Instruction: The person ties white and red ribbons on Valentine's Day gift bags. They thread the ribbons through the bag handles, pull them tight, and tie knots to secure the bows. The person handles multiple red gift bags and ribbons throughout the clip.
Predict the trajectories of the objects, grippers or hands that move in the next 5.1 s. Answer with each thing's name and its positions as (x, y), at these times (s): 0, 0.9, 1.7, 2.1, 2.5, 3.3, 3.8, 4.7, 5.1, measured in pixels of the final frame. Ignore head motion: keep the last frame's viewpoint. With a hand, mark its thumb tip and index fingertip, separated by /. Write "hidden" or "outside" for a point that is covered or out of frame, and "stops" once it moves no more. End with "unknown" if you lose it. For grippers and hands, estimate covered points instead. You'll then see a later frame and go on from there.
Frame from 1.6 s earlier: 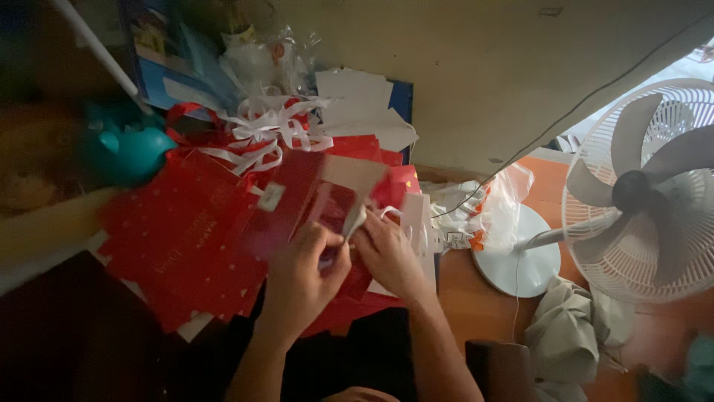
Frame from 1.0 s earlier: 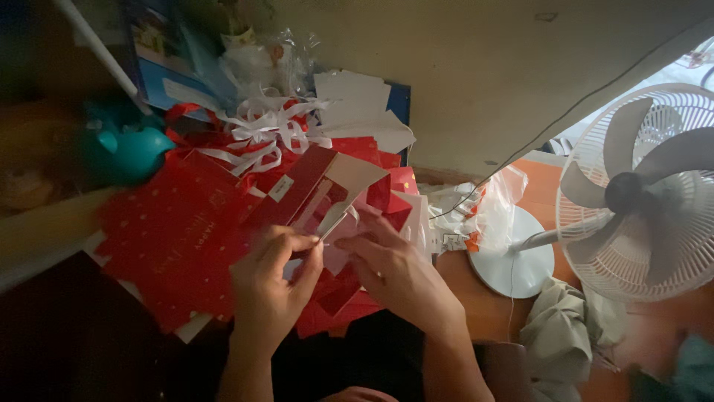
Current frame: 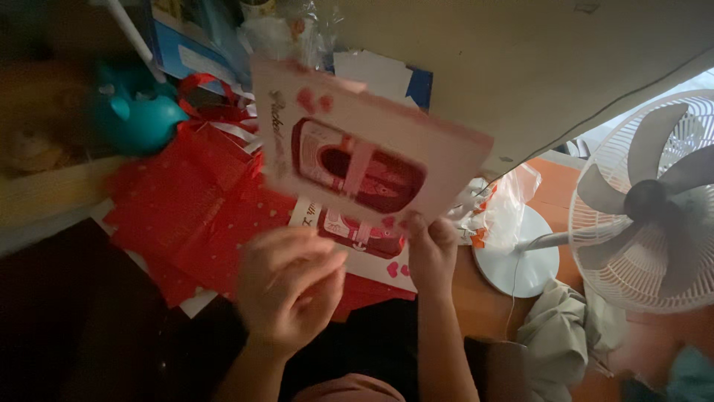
white "Packed with Love" gift bag: (363, 162) (316, 209) (313, 209) (317, 209) (317, 209) (312, 208) (312, 188) stops
red ribbon: hidden (421, 171) (405, 166) (395, 212) (398, 228) (397, 232) (411, 196) stops
left hand: (343, 264)/(336, 255) (379, 234)/(364, 218) (364, 222)/(351, 215) (373, 213)/(377, 203) (384, 230)/(386, 223) (365, 229)/(357, 217) (356, 218)/(344, 223) (354, 221)/(343, 223) (360, 218)/(345, 224)
right hand: (414, 211)/(403, 211) (409, 175)/(410, 171) (416, 178)/(415, 172) (387, 226)/(386, 224) (394, 222)/(388, 214) (390, 220)/(388, 215) (364, 227)/(367, 220) stops

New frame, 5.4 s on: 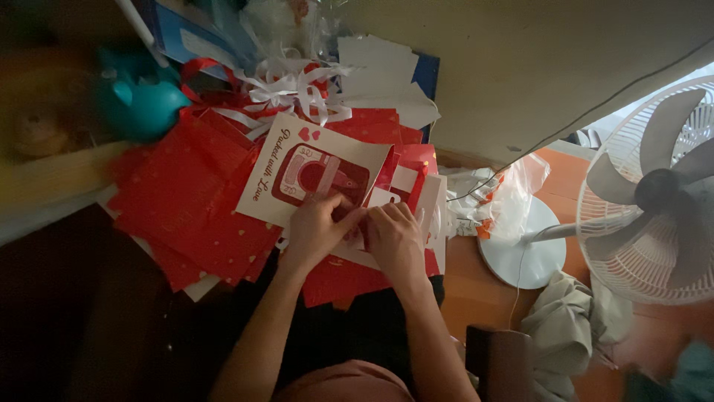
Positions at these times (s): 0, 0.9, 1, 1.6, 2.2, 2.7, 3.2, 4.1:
red ribbon: (416, 186) (415, 189) (415, 189) (417, 188) (351, 198) (336, 205) (354, 208) (323, 191)
left hand: (366, 210)/(351, 216) (360, 216)/(358, 210) (359, 214)/(357, 210) (365, 204)/(351, 203) (352, 194)/(345, 202) (325, 182)/(329, 196) (367, 221)/(356, 200) (324, 181)/(327, 186)
right hand: (368, 222)/(368, 215) (373, 217)/(372, 211) (373, 219)/(374, 209) (374, 219)/(376, 212) (372, 219)/(371, 208) (371, 215)/(372, 205) (374, 218)/(376, 203) (389, 204)/(382, 197)

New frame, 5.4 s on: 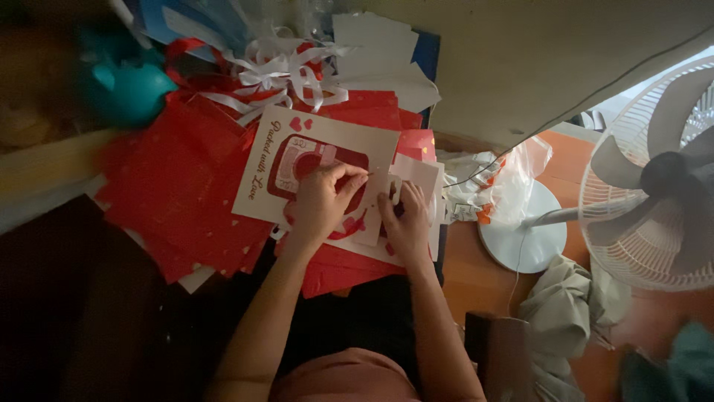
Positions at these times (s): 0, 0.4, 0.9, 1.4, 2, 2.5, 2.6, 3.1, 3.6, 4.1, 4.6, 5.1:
red ribbon: (340, 228) (344, 231) (360, 207) (372, 200) (365, 182) (426, 224) (389, 213) (440, 240) stops
left hand: (366, 176)/(361, 173) (372, 192)/(374, 187) (389, 210)/(392, 201) (362, 235)/(352, 221) (386, 226)/(380, 221) (390, 224)/(368, 192) (392, 223)/(366, 187) (359, 206)/(355, 205) (357, 209)/(356, 206) (354, 208)/(354, 206) (356, 208)/(354, 203) (350, 194)/(345, 188)
right hand: (383, 194)/(391, 196) (395, 191)/(397, 171) (397, 208)/(390, 207) (408, 200)/(416, 181) (394, 220)/(389, 215) (438, 223)/(437, 217) (399, 208)/(399, 195) (378, 204)/(379, 201) (370, 205)/(371, 200) (370, 210)/(370, 205) (370, 205)/(370, 200) (369, 207)/(370, 199)

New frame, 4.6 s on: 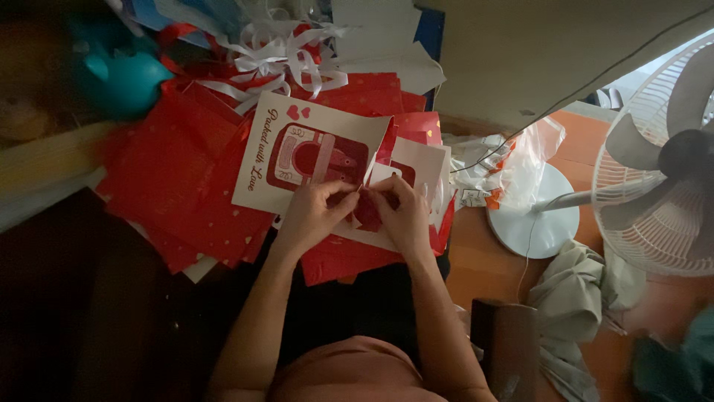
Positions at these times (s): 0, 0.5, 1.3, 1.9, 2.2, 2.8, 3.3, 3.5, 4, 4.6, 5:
red ribbon: (444, 229) (442, 228) (353, 195) (352, 190) (324, 168) (291, 178) (296, 200) (286, 203) (326, 224) (346, 223) (350, 224)
left hand: (359, 196)/(358, 191) (353, 182)/(349, 176) (354, 175)/(350, 172) (363, 196)/(358, 180) (313, 158)/(317, 159) (261, 151)/(261, 159) (258, 143)/(262, 155) (240, 144)/(248, 141) (319, 152)/(330, 148) (363, 159)/(356, 160) (368, 157)/(361, 154)
right hand: (374, 192)/(374, 188) (374, 195)/(374, 187) (373, 194)/(374, 187) (375, 194)/(378, 187) (377, 195)/(378, 189) (383, 198)/(383, 191) (391, 176)/(395, 167) (395, 180)/(395, 174) (397, 180)/(399, 156) (379, 174)/(395, 141) (379, 175)/(389, 151)

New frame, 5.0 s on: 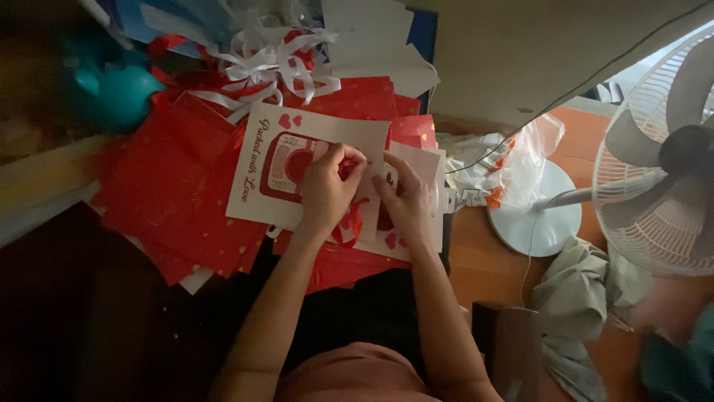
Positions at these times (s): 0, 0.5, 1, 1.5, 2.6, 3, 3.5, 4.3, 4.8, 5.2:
red ribbon: (348, 229) (343, 225) (348, 232) (348, 237) (346, 234) (346, 219) (385, 182) (433, 200) (404, 165) (426, 163)
left hand: (365, 161)/(358, 158) (364, 161)/(358, 159) (385, 158)/(361, 166) (364, 161)/(364, 158) (390, 159)/(363, 161) (377, 149)/(363, 157) (377, 148)/(362, 156) (379, 149)/(362, 155) (391, 191)/(368, 156) (370, 186)/(358, 163)
right hand: (377, 179)/(386, 154) (400, 163)/(376, 157) (379, 169)/(376, 157) (378, 174)/(375, 159) (381, 167)/(382, 162) (410, 159)/(411, 149) (408, 154)/(402, 153) (399, 156)/(393, 159) (433, 160)/(431, 146) (476, 164)/(495, 139)

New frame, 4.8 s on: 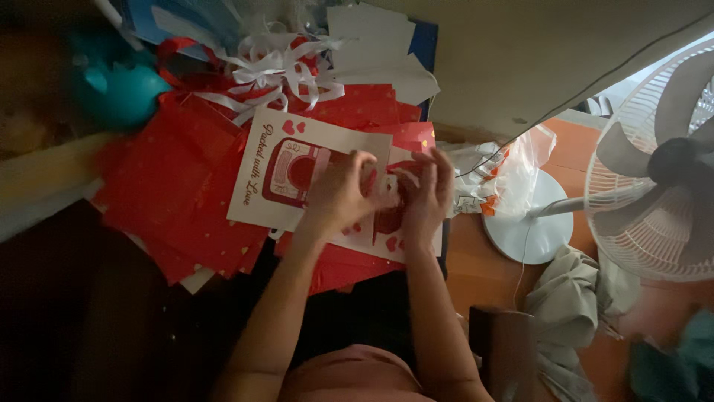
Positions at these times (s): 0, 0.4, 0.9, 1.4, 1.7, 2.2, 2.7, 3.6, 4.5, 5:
white "Packed with Love" gift bag: (310, 176) (308, 177) (303, 175) (323, 179) (321, 178) (338, 177) stops
red ribbon: (404, 170) (425, 168) (370, 206) (382, 190) (401, 179) (426, 171) stops
red satin ribbon: (241, 140) (241, 140) (241, 140) (241, 140) (241, 140) (241, 140) (241, 140) (273, 150) (317, 155) (322, 153)
left hand: (390, 195)/(368, 160) (369, 190)/(357, 167) (361, 190)/(350, 150) (512, 370)/(539, 330) (488, 386)/(520, 356) (311, 236)/(282, 198) (301, 241)/(271, 206) (282, 236)/(261, 212) (250, 233)/(233, 208) (232, 219)/(230, 207)
right hand: (432, 166)/(430, 153) (474, 170)/(492, 146) (357, 184)/(349, 165) (417, 172)/(422, 165) (417, 155)/(422, 150) (325, 192)/(333, 147) (332, 215)/(333, 180) (312, 188)/(313, 184) (365, 180)/(366, 170) (368, 180)/(369, 171)

